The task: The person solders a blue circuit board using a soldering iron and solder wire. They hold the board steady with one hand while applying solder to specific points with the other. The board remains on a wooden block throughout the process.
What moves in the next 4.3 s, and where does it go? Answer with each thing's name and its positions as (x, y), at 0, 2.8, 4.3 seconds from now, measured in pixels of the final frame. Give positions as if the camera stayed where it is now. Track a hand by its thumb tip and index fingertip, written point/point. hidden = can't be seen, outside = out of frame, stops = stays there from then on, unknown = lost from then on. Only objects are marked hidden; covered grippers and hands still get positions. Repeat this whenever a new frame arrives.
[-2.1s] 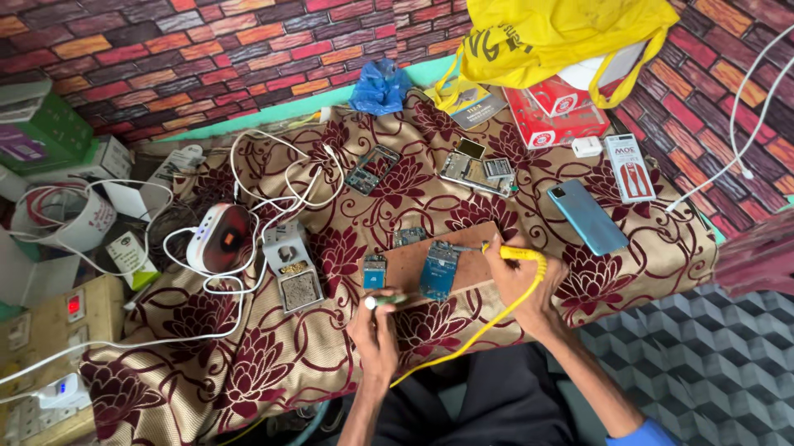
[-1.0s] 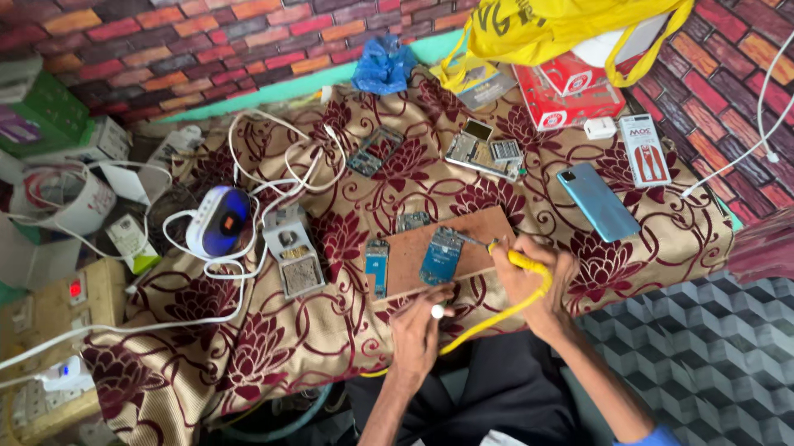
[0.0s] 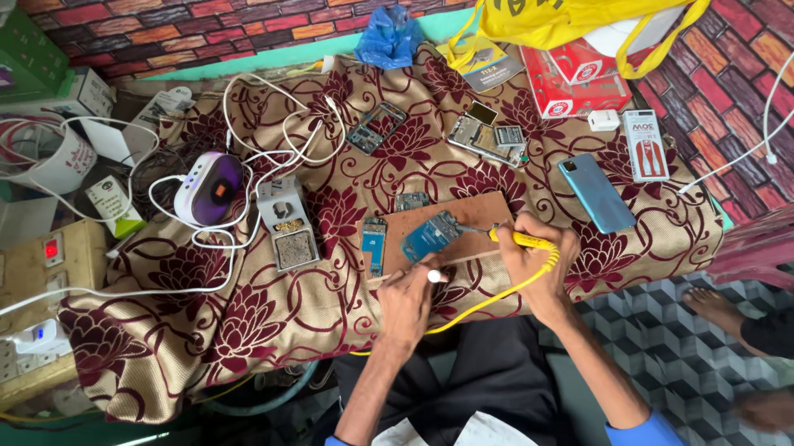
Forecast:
yellow soldering iron: (506, 235) (525, 209) (528, 229)
green screwdriver with white cap: (438, 276) hidden (396, 281)
right hand: (505, 223)/(521, 244) (555, 213)/(533, 209) (557, 228)/(529, 226)

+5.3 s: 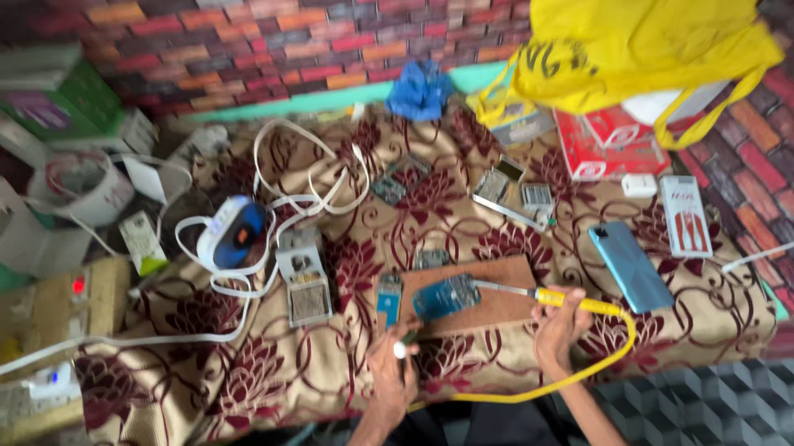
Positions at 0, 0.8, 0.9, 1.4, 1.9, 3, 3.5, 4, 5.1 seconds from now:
yellow soldering iron: (548, 296) (539, 299) (542, 298) (543, 304) (543, 304) (546, 304) (546, 307) (544, 308) (534, 268)
right hand: (581, 291)/(552, 291) (565, 293)/(538, 294) (569, 291)/(543, 295) (579, 293)/(552, 299) (574, 296)/(546, 296) (586, 296)/(556, 300) (578, 300)/(547, 303) (571, 294)/(549, 299) (538, 252)/(544, 265)

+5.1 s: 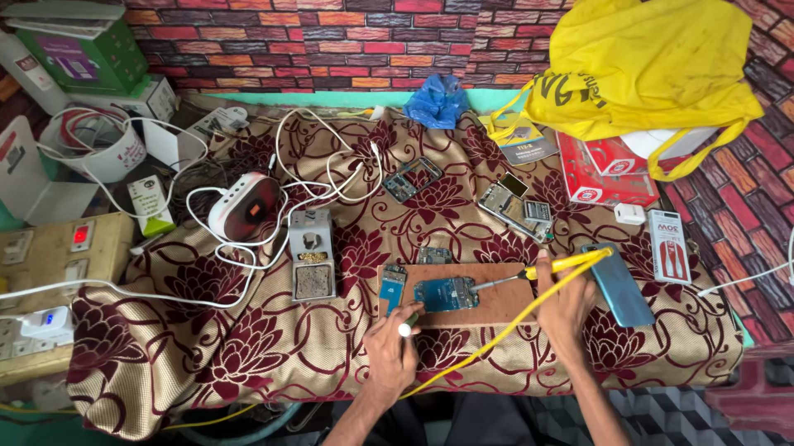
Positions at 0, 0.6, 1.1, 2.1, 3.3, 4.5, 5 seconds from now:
yellow soldering iron: (536, 271) (537, 278) (563, 305) (551, 316) (549, 316) (543, 312) (540, 296)
right hand: (542, 256)/(545, 270) (544, 267)/(544, 287) (583, 300)/(575, 305) (572, 312)/(562, 320) (564, 310)/(560, 316) (563, 307)/(557, 315) (555, 285)/(552, 300)

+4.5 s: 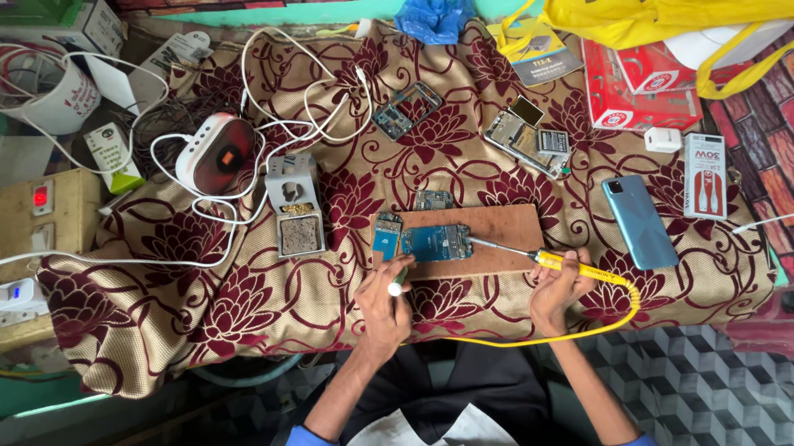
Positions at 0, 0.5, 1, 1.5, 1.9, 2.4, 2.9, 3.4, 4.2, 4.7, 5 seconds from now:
yellow soldering iron: (548, 259) (546, 244) (523, 180) (545, 244) (533, 235) (538, 233) (540, 242) (531, 231) (524, 228) (524, 230) (527, 236)
right hand: (570, 253)/(563, 262) (564, 232)/(560, 248) (523, 159)/(534, 174) (561, 224)/(555, 249) (534, 228)/(538, 242) (543, 220)/(543, 240) (561, 220)/(550, 243) (537, 212)/(543, 232) (535, 209)/(546, 231) (538, 206)/(547, 228) (540, 217)/(544, 244)

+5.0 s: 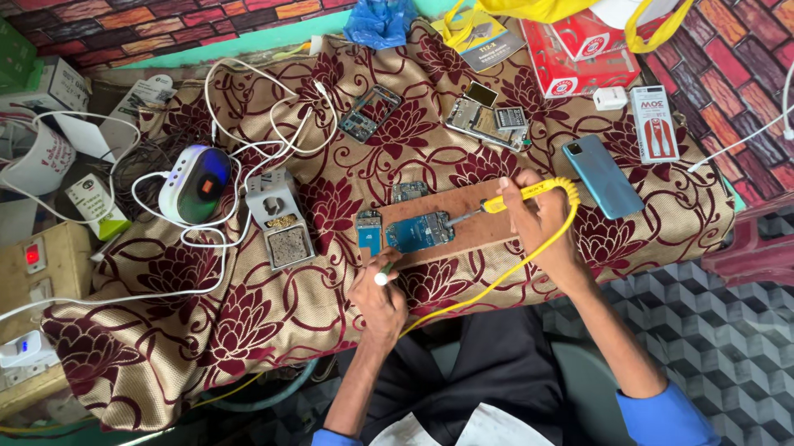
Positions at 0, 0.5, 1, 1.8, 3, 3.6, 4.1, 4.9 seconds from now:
yellow soldering iron: (495, 204) (514, 197) (520, 227) (526, 222) (520, 238) (505, 252) (498, 257) (513, 253)
right hand: (503, 184)/(512, 209) (539, 168)/(524, 199) (531, 214)/(529, 226) (534, 231)/(530, 216) (529, 238)/(529, 236) (506, 252)/(514, 251) (503, 253)/(510, 264) (511, 264)/(523, 248)

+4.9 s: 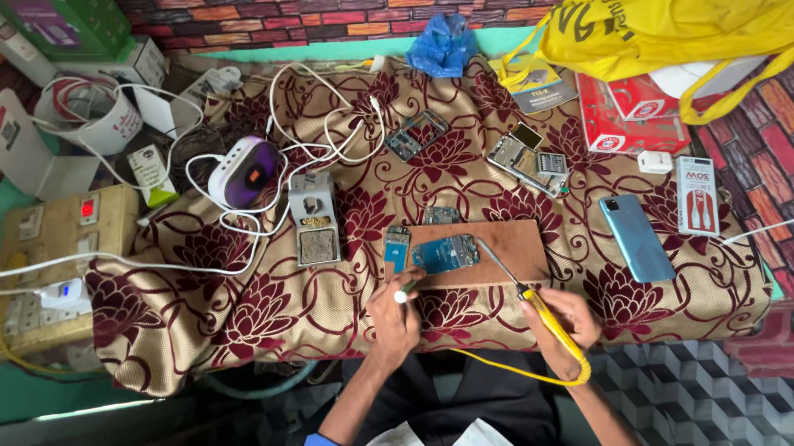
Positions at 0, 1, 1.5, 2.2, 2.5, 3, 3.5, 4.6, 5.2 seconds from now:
yellow soldering iron: (530, 297) (509, 301) (527, 297) (550, 295) (536, 298) (531, 299) (518, 309) (516, 304) (519, 290)
right hand: (526, 307)/(541, 294) (512, 311)/(510, 295) (534, 312)/(538, 301) (554, 307)/(556, 288) (543, 300)/(545, 295) (536, 304)/(541, 299) (518, 318)/(531, 308) (520, 307)/(528, 311) (527, 286)/(537, 302)

